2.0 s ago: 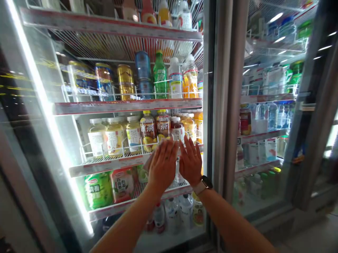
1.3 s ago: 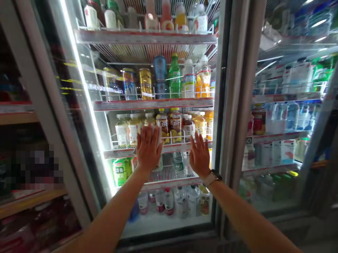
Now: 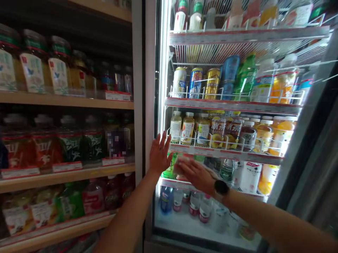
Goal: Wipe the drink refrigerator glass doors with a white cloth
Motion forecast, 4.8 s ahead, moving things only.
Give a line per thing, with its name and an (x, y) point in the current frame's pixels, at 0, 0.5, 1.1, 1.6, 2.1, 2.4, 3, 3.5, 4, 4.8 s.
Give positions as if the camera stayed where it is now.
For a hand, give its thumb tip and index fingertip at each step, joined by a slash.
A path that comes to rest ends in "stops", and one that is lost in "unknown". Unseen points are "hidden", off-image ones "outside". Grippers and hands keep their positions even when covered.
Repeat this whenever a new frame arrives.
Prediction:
white cloth: (189, 167) (191, 159) (186, 140) (201, 142) (189, 178) (191, 157) (184, 165) (199, 141) (190, 173) (201, 139)
left hand: (173, 152)/(170, 137) (175, 155)/(168, 137) (175, 156)/(167, 138) (172, 152)/(168, 137) (172, 151)/(169, 137) (172, 151)/(169, 137) (165, 174)/(162, 160) (164, 175)/(162, 160) (175, 156)/(174, 142) (175, 156)/(174, 141)
right hand: (188, 172)/(175, 166) (180, 166)/(170, 159) (183, 147)/(169, 141) (202, 149)/(187, 144) (187, 185)/(175, 179) (187, 164)/(175, 159) (177, 173)/(165, 165) (199, 150)/(185, 141) (183, 182)/(177, 171) (195, 152)/(189, 140)

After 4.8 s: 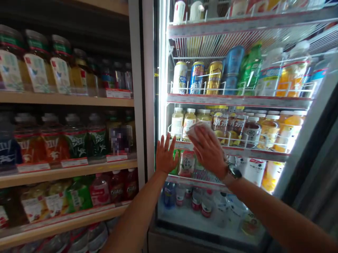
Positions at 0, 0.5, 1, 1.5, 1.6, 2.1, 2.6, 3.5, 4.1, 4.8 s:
white cloth: (201, 136) (198, 146) (195, 174) (197, 118) (195, 126) (197, 182) (224, 138) (177, 133) (164, 160) (163, 137)
left hand: (176, 152)/(174, 138) (174, 152)/(174, 138) (177, 153)/(174, 138) (178, 152)/(174, 138) (178, 152)/(174, 138) (178, 151)/(174, 138) (178, 151)/(174, 137) (174, 158)/(173, 143) (166, 175)/(159, 160) (175, 145)/(166, 132)
right hand: (195, 148)/(188, 136) (201, 153)/(188, 145) (193, 180)/(180, 173) (200, 132)/(190, 118) (196, 137)/(188, 123) (200, 184)/(186, 179) (225, 148)/(219, 136) (177, 142)/(168, 128) (165, 174)/(155, 163) (189, 153)/(187, 139)

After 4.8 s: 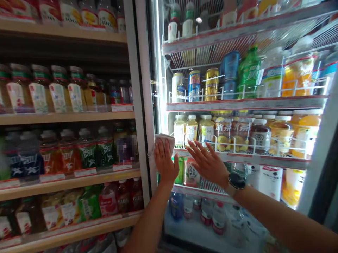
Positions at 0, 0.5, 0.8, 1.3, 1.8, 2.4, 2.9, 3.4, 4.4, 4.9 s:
white cloth: (163, 146) (173, 153) (171, 142) (171, 161) (173, 178) (172, 167) (173, 182) (170, 205) (165, 207) (169, 161)
left hand: (177, 154)/(166, 142) (177, 163)/(179, 151) (178, 151)/(177, 138) (179, 166)/(176, 155) (181, 182)/(179, 172) (180, 172)/(177, 160) (180, 184)/(178, 174) (178, 204)/(170, 196) (174, 204)/(163, 197) (177, 167)/(174, 156)
right hand: (191, 163)/(186, 148) (191, 161)/(187, 147) (192, 161)/(187, 147) (191, 161)/(188, 147) (191, 161)/(188, 147) (196, 186)/(195, 172) (196, 187)/(196, 174) stops

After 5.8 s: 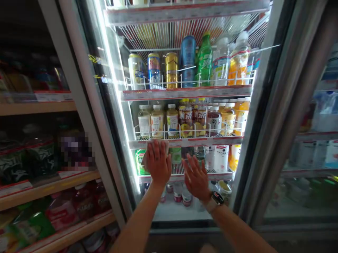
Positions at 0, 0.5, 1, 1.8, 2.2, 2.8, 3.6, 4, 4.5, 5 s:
white cloth: (155, 153) (173, 189) (183, 173) (197, 151) (195, 192) (214, 161) (207, 157) (218, 147) (239, 180) (225, 158)
left hand: (169, 155)/(163, 144) (181, 188)/(187, 180) (189, 177)/(193, 169) (204, 156)/(213, 145) (203, 195)/(216, 191) (219, 166)/(230, 156) (216, 166)/(216, 151) (188, 163)/(190, 148) (159, 168)/(158, 159) (160, 168)/(158, 159)
right hand: (185, 173)/(181, 161) (196, 170)/(196, 159) (197, 170)/(194, 158) (232, 158)/(238, 145) (229, 158)/(235, 146) (231, 158)/(235, 145) (229, 165)/(234, 151) (205, 155)/(214, 140) (231, 179)/(243, 172) (212, 164)/(218, 153)

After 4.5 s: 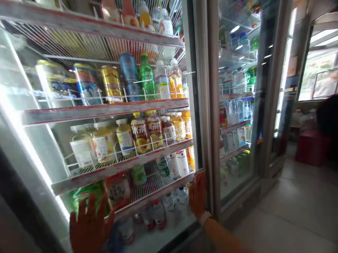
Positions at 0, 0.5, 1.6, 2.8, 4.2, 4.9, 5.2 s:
white cloth: (198, 183) (183, 166) (112, 250) (129, 233) (143, 206) (92, 219) (100, 233)
left hand: (113, 207)/(107, 198) (113, 207)/(105, 199) (61, 222)/(32, 215) (58, 227)/(34, 218) (88, 219)/(63, 217) (70, 230)/(38, 221) (71, 231)/(40, 221)
right hand: (192, 184)/(198, 174) (174, 176)/(175, 163) (119, 248)/outside (134, 234)/(106, 245) (148, 210)/(125, 217) (94, 231)/(64, 233) (107, 237)/(75, 248)

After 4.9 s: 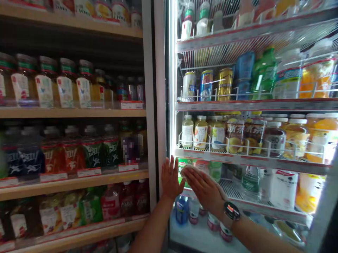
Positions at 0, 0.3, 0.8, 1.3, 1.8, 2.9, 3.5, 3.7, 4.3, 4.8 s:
white cloth: (196, 178) (199, 191) (201, 182) (248, 149) (242, 207) (205, 173) (202, 157) (204, 170) (253, 153) (249, 213)
left hand: (185, 176)/(176, 160) (185, 176)/(176, 160) (186, 177)/(177, 161) (206, 183)/(198, 166) (219, 184)/(216, 169) (188, 179)/(179, 163) (187, 178)/(179, 163) (187, 179)/(179, 163) (199, 179)/(194, 164) (225, 179)/(223, 166)
right hand: (196, 186)/(184, 175) (202, 197)/(186, 188) (197, 188)/(185, 178) (242, 161)/(231, 148) (244, 212)/(226, 202) (196, 177)/(184, 167) (196, 165)/(184, 156) (197, 176)/(186, 165) (247, 164)/(237, 153) (249, 217)/(234, 208)

